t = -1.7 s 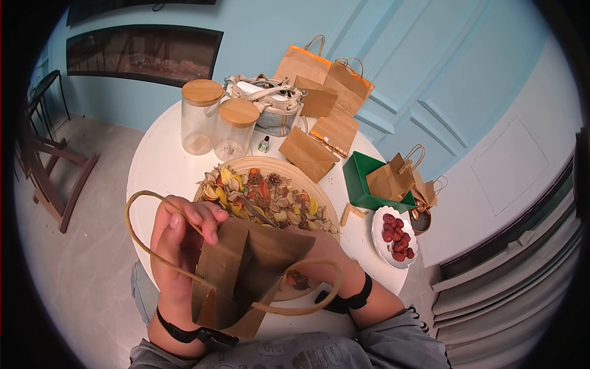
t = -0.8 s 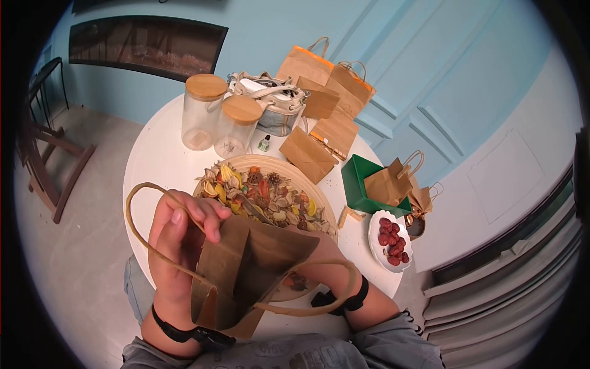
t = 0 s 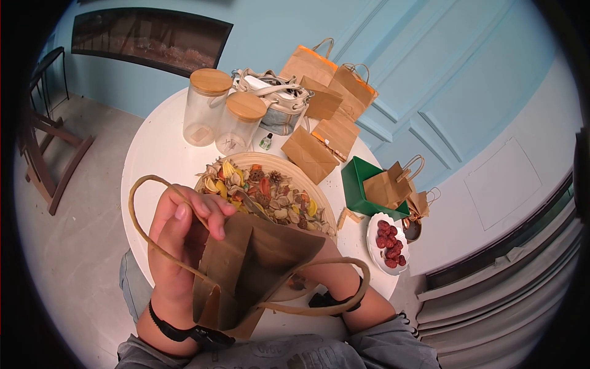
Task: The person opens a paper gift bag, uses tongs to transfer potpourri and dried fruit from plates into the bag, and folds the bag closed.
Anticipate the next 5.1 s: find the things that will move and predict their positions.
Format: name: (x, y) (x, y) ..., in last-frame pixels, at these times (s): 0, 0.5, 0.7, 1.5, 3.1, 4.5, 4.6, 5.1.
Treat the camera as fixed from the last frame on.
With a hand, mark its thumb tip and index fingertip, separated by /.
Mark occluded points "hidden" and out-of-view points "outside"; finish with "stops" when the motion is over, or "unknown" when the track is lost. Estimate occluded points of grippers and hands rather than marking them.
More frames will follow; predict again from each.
small brown paper gift bag: (247, 270) (248, 270) (247, 271) (244, 271) hidden (278, 289) (276, 288) (283, 286)
metal tongs: (254, 206) (254, 206) (254, 206) (253, 204) (275, 213) (291, 252) (349, 223) (328, 228)
dried lemon slice: hidden hidden hidden hidden (277, 224) (293, 287) (295, 294) hidden
right hand: (278, 251)/(289, 240) (279, 252)/(287, 240) (278, 251)/(288, 240) (278, 251)/(286, 239) (290, 247)/(304, 242) (342, 295)/(360, 268) (365, 276)/(382, 248) (338, 244)/(347, 240)

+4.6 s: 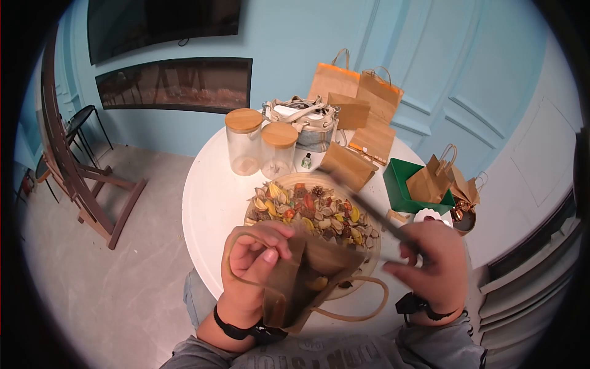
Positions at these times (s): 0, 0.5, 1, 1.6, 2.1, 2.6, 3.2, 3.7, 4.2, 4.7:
small brown paper gift bag: (302, 279) (309, 277) (312, 278) (316, 278) (315, 281) (330, 306) (287, 260) stops
metal tongs: (364, 221) (367, 230) (356, 230) (382, 201) (379, 225) (389, 212) (349, 236) (351, 230) (365, 220) (378, 201)
yellow potpourri piece: hidden hidden hidden hidden hidden hidden hidden hidden (331, 208) (305, 180)
right hand: (383, 267)/(396, 241) (376, 243)/(387, 239) (367, 246)/(379, 243) (393, 229)/(407, 227) (394, 270)/(409, 251) (400, 246)/(410, 236) (364, 251)/(372, 243) (367, 244)/(373, 240) (378, 238)/(388, 236) (406, 237)/(428, 232)

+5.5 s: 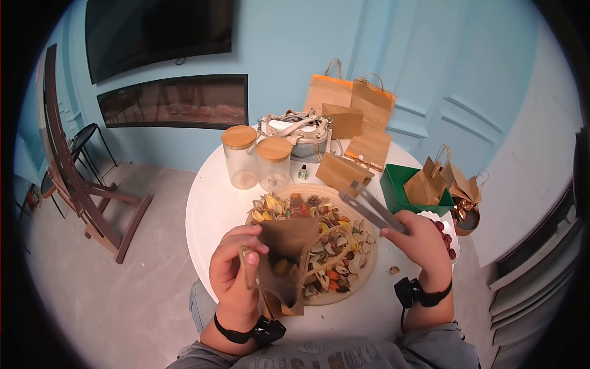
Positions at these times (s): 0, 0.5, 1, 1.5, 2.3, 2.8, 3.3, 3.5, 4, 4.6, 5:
small brown paper gift bag: (284, 265) (288, 262) (287, 263) (287, 262) (292, 265) stops
metal tongs: (373, 207) (352, 232) (343, 232) (342, 227) (373, 192) (367, 199) (352, 220) (350, 231) (343, 229) (345, 225) (375, 195)
right hand: (384, 232)/(399, 227) (355, 245)/(364, 242) (351, 247)/(362, 242) (356, 241)/(367, 238) (390, 228)/(403, 218) (384, 243)/(398, 226) (364, 233)/(374, 232) (356, 246)/(363, 241) (351, 243)/(360, 236) (358, 237)/(367, 234) (391, 216)/(401, 214)

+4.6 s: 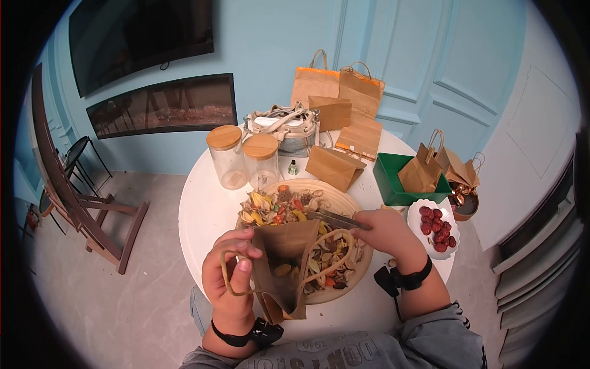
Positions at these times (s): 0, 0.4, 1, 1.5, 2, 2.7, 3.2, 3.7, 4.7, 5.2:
metal tongs: (337, 220) (365, 187) (344, 218) (436, 203) (442, 238) (437, 203) (355, 236) (454, 191) (443, 199) (369, 217)
dried red date: hidden hidden hidden hidden (429, 221) (408, 172) hidden hidden hidden hidden
dried red date: hidden hidden hidden hidden (428, 212) (428, 212) (428, 212) (428, 212) (420, 179) (272, 248)
right hand: (352, 231)/(361, 228) (383, 209)/(394, 206) (377, 254)/(396, 235) (442, 228)/(452, 228) (447, 254)/(455, 250) (449, 241)/(458, 232) (391, 278)/(411, 254) (461, 216)/(470, 204) (453, 222)/(461, 216) (399, 264)/(416, 236)

